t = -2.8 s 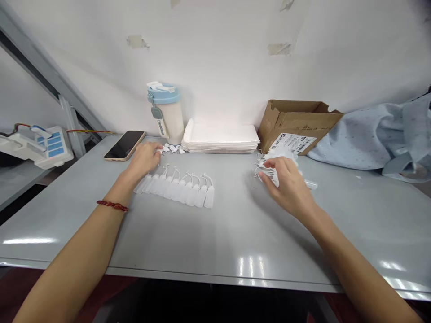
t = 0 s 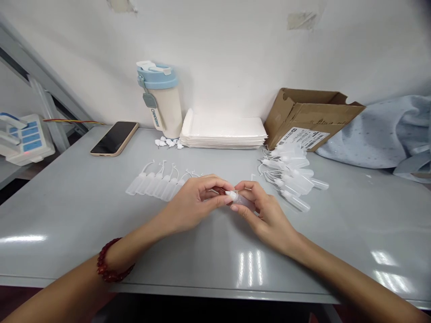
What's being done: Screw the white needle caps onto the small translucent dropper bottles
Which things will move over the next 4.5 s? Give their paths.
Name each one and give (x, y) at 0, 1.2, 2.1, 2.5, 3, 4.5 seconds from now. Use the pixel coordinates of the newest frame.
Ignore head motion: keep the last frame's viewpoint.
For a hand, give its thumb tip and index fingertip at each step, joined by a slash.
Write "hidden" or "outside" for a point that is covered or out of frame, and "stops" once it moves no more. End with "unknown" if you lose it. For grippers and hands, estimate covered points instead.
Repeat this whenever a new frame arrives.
small translucent dropper bottle: (244, 202) (243, 204) (248, 205) (245, 207) (243, 199) (293, 160)
left hand: (233, 197)/(237, 195) (232, 201)/(234, 205) (237, 203)/(239, 207) (236, 198)/(232, 211) (230, 194)/(226, 211) (181, 147)/(182, 149)
right hand: (233, 203)/(235, 192) (234, 208)/(233, 194) (238, 204)/(254, 203) (232, 217)/(242, 207) (244, 200)/(238, 206) (304, 158)/(297, 154)

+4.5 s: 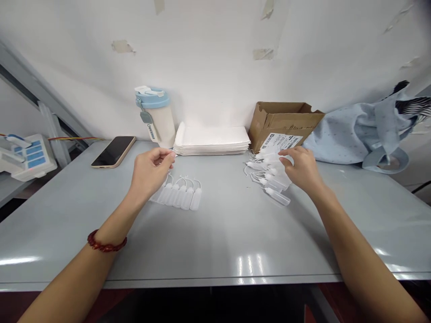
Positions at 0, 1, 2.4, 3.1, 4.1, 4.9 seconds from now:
small translucent dropper bottle: (195, 200) (195, 200) (223, 196) (223, 194) (223, 197) (227, 198)
white needle cap: hidden hidden (211, 183) (212, 188) (213, 191) (214, 193)
right hand: (283, 159)/(277, 156) (205, 207)/(208, 189) (221, 201)/(216, 184) (219, 200)/(216, 190) (218, 191)/(219, 188) (217, 199)/(219, 190)

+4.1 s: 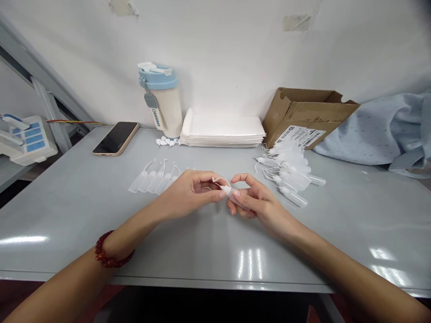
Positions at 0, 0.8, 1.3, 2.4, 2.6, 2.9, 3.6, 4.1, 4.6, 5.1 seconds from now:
small translucent dropper bottle: (238, 197) (242, 199) (237, 191) (239, 184) (238, 185) (236, 187) (238, 184) (239, 189) (298, 152) hidden
white needle cap: (226, 189) (227, 191) (222, 185) (225, 181) (224, 183) (223, 185) (224, 183) (227, 189) (284, 153) hidden
left hand: (228, 192)/(233, 193) (230, 193)/(233, 196) (224, 182)/(224, 190) (226, 180)/(227, 186) (226, 181)/(224, 195) (226, 188)/(227, 194) (227, 184)/(225, 195) (227, 194)/(230, 194) (205, 165)/(207, 157) (163, 143)/(167, 140)
right hand: (233, 189)/(232, 186) (230, 198)/(233, 188) (230, 198)/(233, 184) (239, 187)/(231, 179) (239, 188)/(231, 180) (240, 184)/(234, 191) (238, 184)/(231, 182) (237, 176)/(247, 195) (301, 153)/(297, 154) (291, 153)/(287, 151)

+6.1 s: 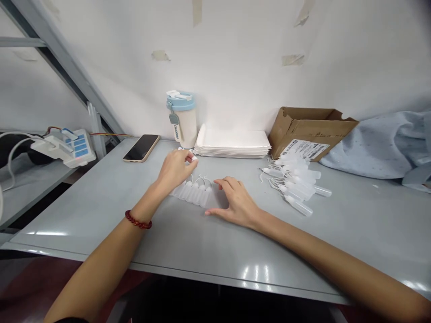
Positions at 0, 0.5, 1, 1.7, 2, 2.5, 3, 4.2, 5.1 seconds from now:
small translucent dropper bottle: (211, 199) (210, 194) (252, 186) (243, 193) (243, 196) (243, 196) (246, 196) (241, 192) (265, 167)
white needle cap: (194, 159) (201, 160) (230, 188) (233, 191) (232, 194) (234, 191) (234, 192) (230, 189) (255, 164)
left hand: (194, 159)/(194, 159) (205, 164)/(204, 164) (233, 191)/(233, 190) (236, 194)/(239, 196) (235, 197)/(236, 198) (237, 192)/(237, 196) (237, 196)/(239, 200) (232, 186)/(226, 201) (230, 184)/(230, 182)
right hand: (205, 214)/(212, 185) (209, 204)/(212, 184) (250, 196)/(245, 180) (242, 198)/(231, 188) (242, 202)/(236, 185) (239, 200)/(243, 190) (240, 197)/(248, 192) (241, 195)/(234, 193) (268, 167)/(267, 177)

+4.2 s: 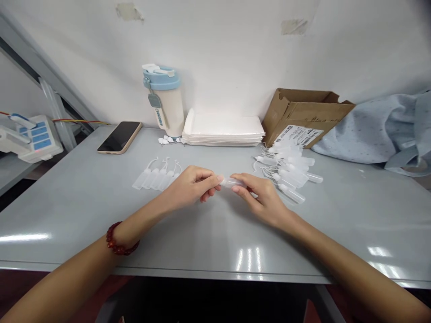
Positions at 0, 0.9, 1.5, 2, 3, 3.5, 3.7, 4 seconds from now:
small translucent dropper bottle: (234, 184) (260, 155) (297, 148) hidden hidden hidden hidden hidden
small translucent dropper bottle: (189, 189) (189, 189) (189, 189) (189, 189) (189, 189) (192, 187) (212, 179) (247, 182)
white needle cap: (222, 181) (248, 152) hidden hidden hidden hidden hidden hidden
white needle cap: hidden hidden hidden hidden (185, 147) (193, 147) (203, 152) (219, 169)
left hand: (224, 177)/(217, 194) (221, 176)/(222, 173) (200, 156)/(200, 158) (177, 142)/(180, 139) (190, 148)/(188, 145) (194, 149)/(192, 148) (206, 152)/(202, 156) (225, 171)/(220, 172)
right hand: (233, 187)/(227, 185) (263, 156)/(261, 166) (300, 145)/(295, 140) (285, 149)/(278, 148) (219, 184)/(218, 177) (189, 197)/(194, 178) (211, 192)/(211, 169) (247, 194)/(241, 172)

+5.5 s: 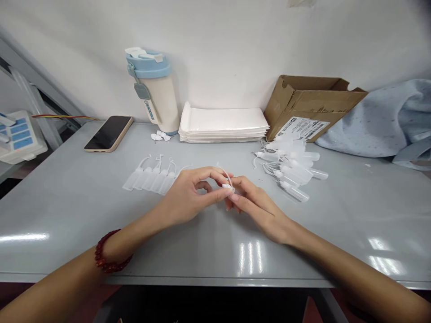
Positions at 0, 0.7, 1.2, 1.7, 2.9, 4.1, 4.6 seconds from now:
small translucent dropper bottle: (236, 193) (240, 204) (239, 205) (243, 205) (240, 208) (235, 186) (235, 179)
white needle cap: (228, 188) (231, 196) (233, 199) (234, 200) (234, 205) (224, 184) (224, 177)
left hand: (231, 191)/(231, 189) (236, 199)/(235, 195) (238, 196)/(234, 203) (232, 202)/(242, 202) (237, 205)/(232, 212) (226, 185)/(224, 192) (227, 180)/(224, 190)
right hand: (231, 194)/(224, 194) (235, 183)/(236, 193) (237, 188)/(238, 195) (237, 184)/(238, 194) (234, 184)/(233, 192) (240, 178)/(238, 192) (241, 176)/(236, 186)

